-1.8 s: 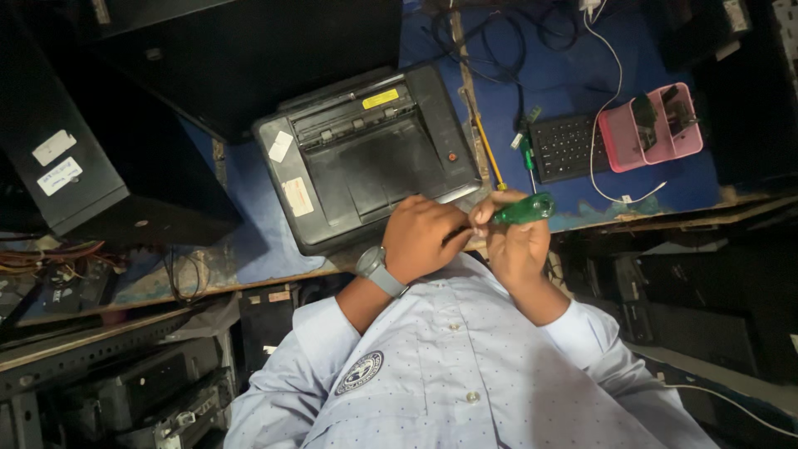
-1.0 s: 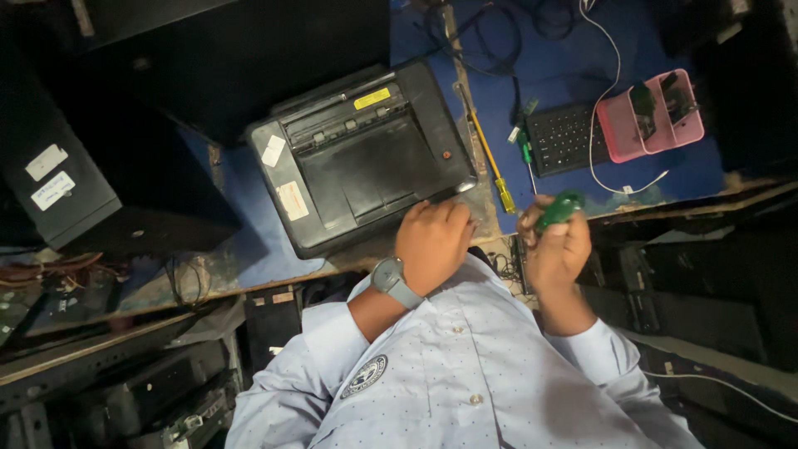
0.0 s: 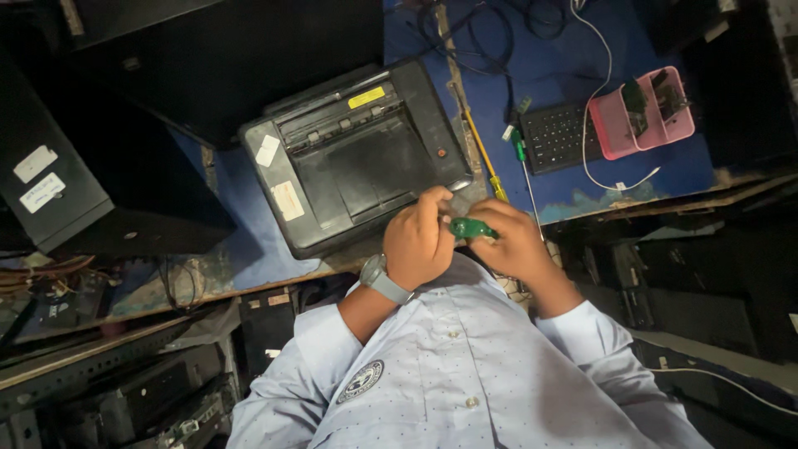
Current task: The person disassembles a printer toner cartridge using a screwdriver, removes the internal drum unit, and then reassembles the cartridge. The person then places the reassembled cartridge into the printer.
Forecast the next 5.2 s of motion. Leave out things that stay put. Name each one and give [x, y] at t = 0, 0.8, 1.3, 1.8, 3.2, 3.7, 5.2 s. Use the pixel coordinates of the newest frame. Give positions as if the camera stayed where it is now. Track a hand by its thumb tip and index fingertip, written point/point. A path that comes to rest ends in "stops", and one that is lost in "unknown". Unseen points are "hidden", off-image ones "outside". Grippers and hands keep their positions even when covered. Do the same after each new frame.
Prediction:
large green-handled screwdriver: [469, 228] [548, 191] [557, 179] [601, 168] [419, 193] [389, 188] [389, 196]
black toner cartridge with green drum: [459, 241] [461, 226] [458, 214] [423, 225] [398, 230] stops
left hand: [444, 219]/[446, 192] [465, 214]/[462, 199] [478, 206]/[446, 191] [444, 224]/[396, 204] [420, 243]/[389, 212] [422, 243]/[393, 214] [417, 242]/[393, 217]
right hand: [474, 234]/[469, 219] [532, 191]/[541, 198] [549, 177]/[547, 174] [586, 167]/[590, 162] [407, 209]/[395, 196] [384, 202]/[378, 137] [397, 176]/[399, 166]

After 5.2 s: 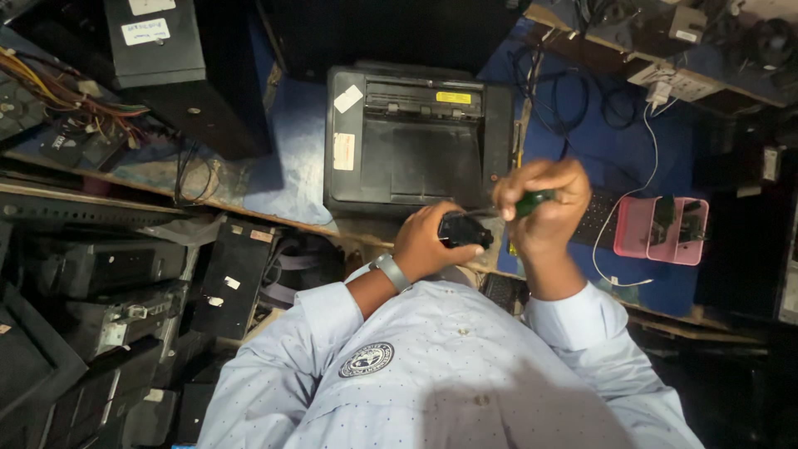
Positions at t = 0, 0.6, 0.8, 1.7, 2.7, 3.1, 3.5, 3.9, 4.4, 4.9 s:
large green-handled screwdriver: [521, 203] [511, 202] [514, 195] [528, 213] [514, 204] [498, 217] [504, 211] [503, 210] [514, 206] [528, 196]
right hand: [552, 192]/[538, 182] [540, 200]/[522, 186] [544, 192]/[512, 179] [587, 223]/[536, 192] [558, 197]/[514, 209] [520, 198]/[503, 221] [549, 187]/[531, 215] [548, 207]/[551, 215] [552, 200]/[518, 187] [584, 162]/[520, 196]

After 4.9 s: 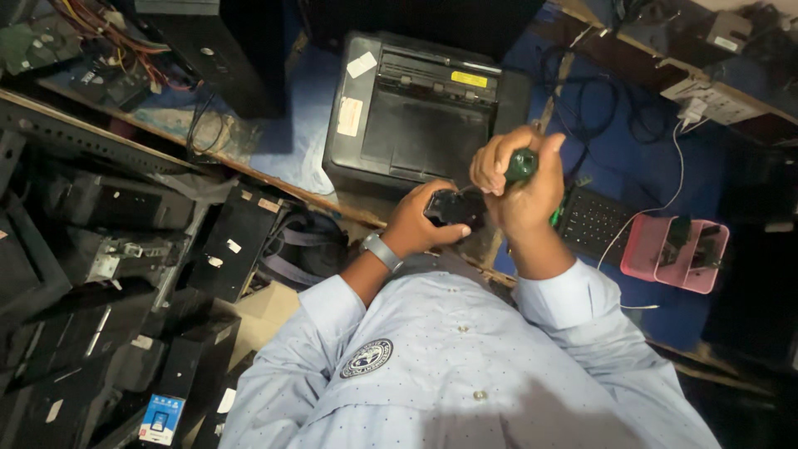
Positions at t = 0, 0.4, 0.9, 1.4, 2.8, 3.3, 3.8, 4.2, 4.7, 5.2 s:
large green-handled screwdriver: [511, 170] [516, 162] [486, 153] [483, 154] [491, 181] [492, 179] [479, 172] [486, 186] [488, 185] [500, 192]
left hand: [465, 231]/[454, 194] [462, 233]/[450, 193] [458, 231]/[446, 195] [451, 234]/[443, 193] [452, 201]/[458, 191] [454, 200]/[458, 197] [461, 206]/[469, 195] stops
right hand: [568, 137]/[504, 170] [570, 139]/[532, 137] [547, 141]/[495, 131] [539, 136]/[484, 144] [511, 187]/[477, 175] [478, 189]/[512, 162] [498, 207]/[491, 171] [490, 206]/[515, 180] [513, 214]/[483, 173] [496, 207]/[513, 164]

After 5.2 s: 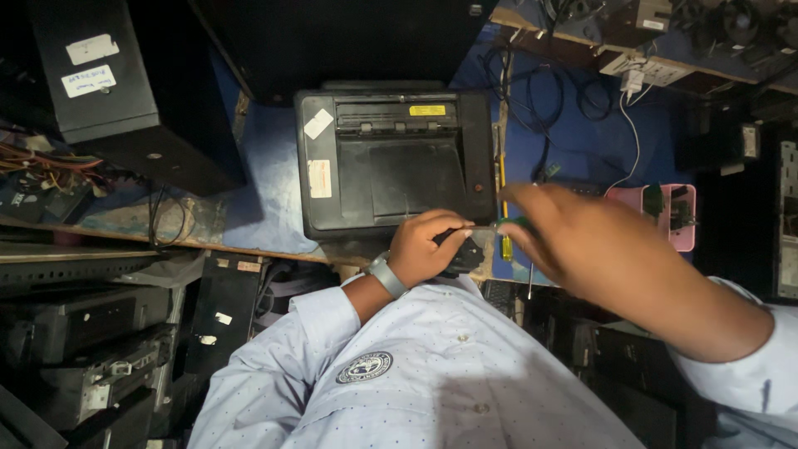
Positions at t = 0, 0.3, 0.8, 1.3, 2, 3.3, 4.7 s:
large green-handled screwdriver: [509, 224] [497, 224] [512, 224] [562, 221] hidden hidden [503, 234]
black toner cartridge with green drum: [461, 251] [459, 248] [459, 249] [458, 246] [456, 245] [466, 260] [418, 262]
left hand: [467, 232]/[467, 226] [463, 233]/[455, 222] [457, 232]/[457, 224] [457, 229]/[456, 223] [469, 241]/[464, 232] [470, 294]/[466, 231] [382, 266]/[359, 217]
right hand: [510, 241]/[514, 193] [537, 255]/[495, 220] [528, 246]/[499, 205] [563, 232]/[572, 206] [467, 239]/[468, 234] [528, 248]/[532, 253] [489, 243]/[504, 238]

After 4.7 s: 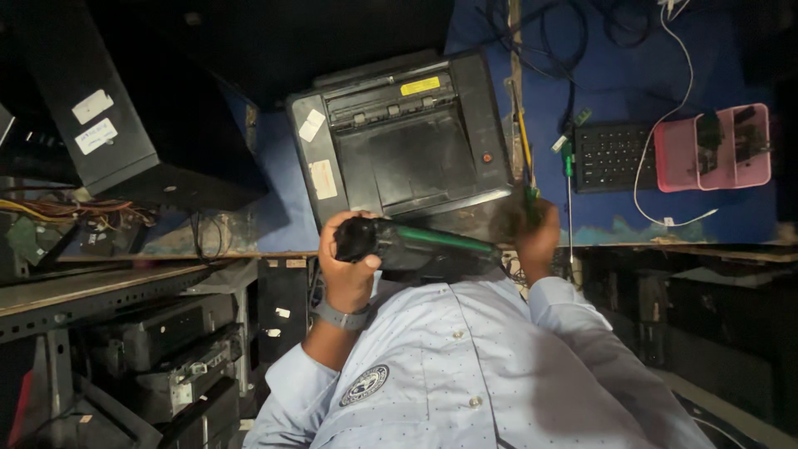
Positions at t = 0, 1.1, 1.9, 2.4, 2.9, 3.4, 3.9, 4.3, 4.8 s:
large green-handled screwdriver: [529, 200] [544, 171] stops
black toner cartridge with green drum: [418, 249] [469, 266] [493, 215] [534, 213] [548, 213] [571, 216] [570, 227] [566, 228] [555, 230]
left hand: [377, 260]/[356, 215] [405, 258]/[417, 175] [408, 197]/[365, 161] [458, 216]/[408, 176] [473, 218]/[432, 194] [509, 244]/[442, 190] [516, 258]/[444, 205] [505, 252]/[441, 201] [566, 279]/[452, 216]
right hand: [520, 211]/[536, 203] [502, 316]/[471, 254] [606, 227]/[600, 180] [623, 209]/[643, 167] [643, 197]/[653, 179] [666, 219]/[674, 153] [664, 225]/[669, 167] [652, 217]/[658, 171] [639, 228]/[625, 155]

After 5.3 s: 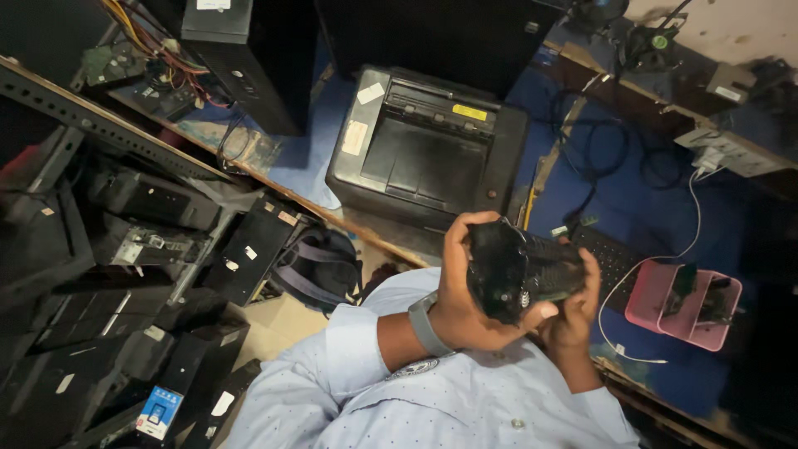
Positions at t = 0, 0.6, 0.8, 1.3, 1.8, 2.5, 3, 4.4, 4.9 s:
black toner cartridge with green drum: [521, 269] [513, 251] [533, 254] [551, 253] [556, 259] [546, 258] [555, 260] [503, 250] [494, 265]
left hand: [549, 313]/[492, 222] [551, 294]/[500, 185] [562, 299]/[530, 190] [534, 312]/[518, 208] [479, 261]/[498, 212] [470, 211]/[472, 193] [473, 217]/[462, 177] [458, 278]/[443, 238] [454, 276]/[448, 243]
right hand: [581, 299]/[580, 247] [516, 301]/[537, 246] [508, 309]/[527, 248] [507, 297]/[540, 242] [520, 307]/[537, 248] [572, 288]/[544, 252] [554, 292]/[533, 256] [455, 267]/[476, 236] [445, 272]/[500, 223]

